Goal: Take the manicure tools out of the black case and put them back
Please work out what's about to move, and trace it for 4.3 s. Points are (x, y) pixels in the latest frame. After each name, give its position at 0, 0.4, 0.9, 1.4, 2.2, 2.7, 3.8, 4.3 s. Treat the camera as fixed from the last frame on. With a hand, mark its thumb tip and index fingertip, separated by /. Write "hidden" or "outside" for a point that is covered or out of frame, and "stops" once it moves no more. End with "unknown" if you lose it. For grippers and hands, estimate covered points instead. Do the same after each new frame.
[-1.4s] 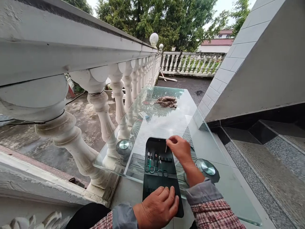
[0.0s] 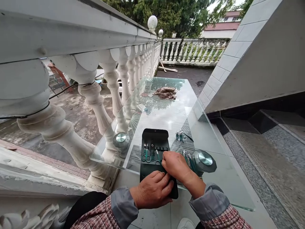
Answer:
small green-handled scissors: (159, 158) (160, 157) (178, 140) (170, 137) stops
green nail clipper: (152, 152) (152, 152) (152, 152) (152, 152) (150, 146) (166, 132) hidden (180, 137)
left hand: (174, 202)/(175, 182) (175, 203)/(174, 184) (174, 202)/(173, 183) (173, 202)/(174, 183) (172, 201)/(170, 186) (172, 200)/(173, 182) (172, 200)/(172, 182) (171, 200)/(173, 185)
right hand: (166, 159)/(165, 161) (168, 159)/(166, 160) (184, 143)/(182, 142) (155, 158)/(156, 159) (149, 142)/(151, 141) (169, 124)/(171, 122) (155, 138)/(153, 138) (147, 162)/(149, 163)

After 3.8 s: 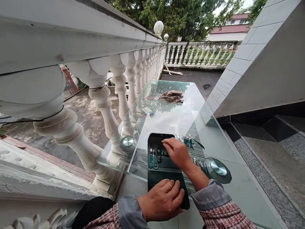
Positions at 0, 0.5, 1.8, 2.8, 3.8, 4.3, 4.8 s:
small green-handled scissors: (153, 162) (153, 162) (196, 143) (195, 143) hidden hidden hidden
left hand: (184, 212)/(184, 192) (184, 213)/(185, 196) (185, 213)/(186, 193) (185, 212)/(186, 194) (186, 213)/(186, 194) (189, 212)/(189, 200) (191, 210)/(183, 201)
right hand: (165, 143)/(162, 144) (156, 169)/(157, 170) (199, 145)/(198, 147) (196, 150)/(196, 152) (185, 143)/(178, 142) (155, 160)/(156, 159) (152, 150)/(157, 152)

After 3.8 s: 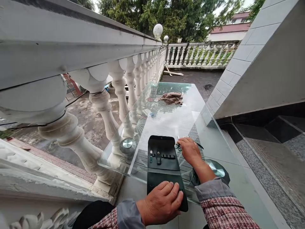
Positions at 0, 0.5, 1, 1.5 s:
left hand: (182, 214)/(183, 195) (186, 213)/(185, 202) (188, 211)/(180, 203) (188, 210)/(177, 201)
right hand: (183, 145)/(176, 144) (153, 162)/(154, 161) (150, 153)/(155, 154) (151, 149)/(152, 150)

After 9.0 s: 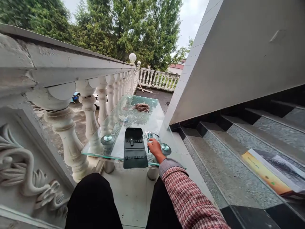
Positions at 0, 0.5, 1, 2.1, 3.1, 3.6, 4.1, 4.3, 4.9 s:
black manicure case: (135, 148) (135, 148) (135, 148) (135, 145) (136, 140) stops
slim dark green manicure pick: (149, 146) (143, 149) (132, 147) (128, 155) (129, 150) stops
right hand: (149, 144)/(149, 141) (142, 148)/(142, 143) (131, 148)/(131, 143) (128, 149)/(127, 153) (158, 148)/(160, 150) stops

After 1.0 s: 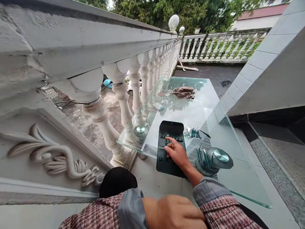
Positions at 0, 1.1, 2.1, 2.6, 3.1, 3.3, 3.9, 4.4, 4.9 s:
black manicure case: (172, 148) (171, 143) (173, 137) stops
slim dark green manicure pick: (166, 144) (161, 153) (163, 146) stops
left hand: outside (179, 181)/(180, 179) (178, 167)/(185, 162) (179, 165)/(187, 162) stops
right hand: (165, 147)/(166, 138) (161, 146)/(160, 150) (206, 152)/(210, 156) (207, 151)/(207, 155) (206, 154)/(207, 157) (207, 155)/(207, 158) (206, 152)/(208, 155) (205, 154)/(206, 157) (208, 154)/(207, 156)

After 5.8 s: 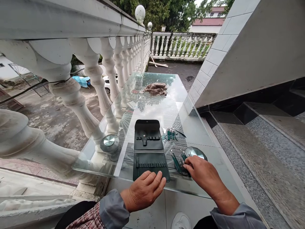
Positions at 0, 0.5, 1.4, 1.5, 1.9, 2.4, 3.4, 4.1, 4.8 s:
slim green tool with flat silver tip: hidden (186, 170) (186, 192) (185, 192) (186, 191) (155, 160) (141, 155) (141, 163) (141, 162)
left hand: (159, 190)/(166, 181) (158, 189)/(166, 181) (157, 193)/(165, 185) (156, 193)/(165, 184) (157, 194)/(165, 186) (157, 195)/(165, 185) (156, 196)/(164, 185) stops
right hand: (187, 165)/(187, 167) (190, 169)/(187, 171) (189, 193)/(190, 194) (190, 193)/(191, 198) (189, 194)/(188, 199) (156, 153)/(157, 145) (140, 150)/(137, 147) (140, 154)/(139, 156) (190, 143)/(190, 140)

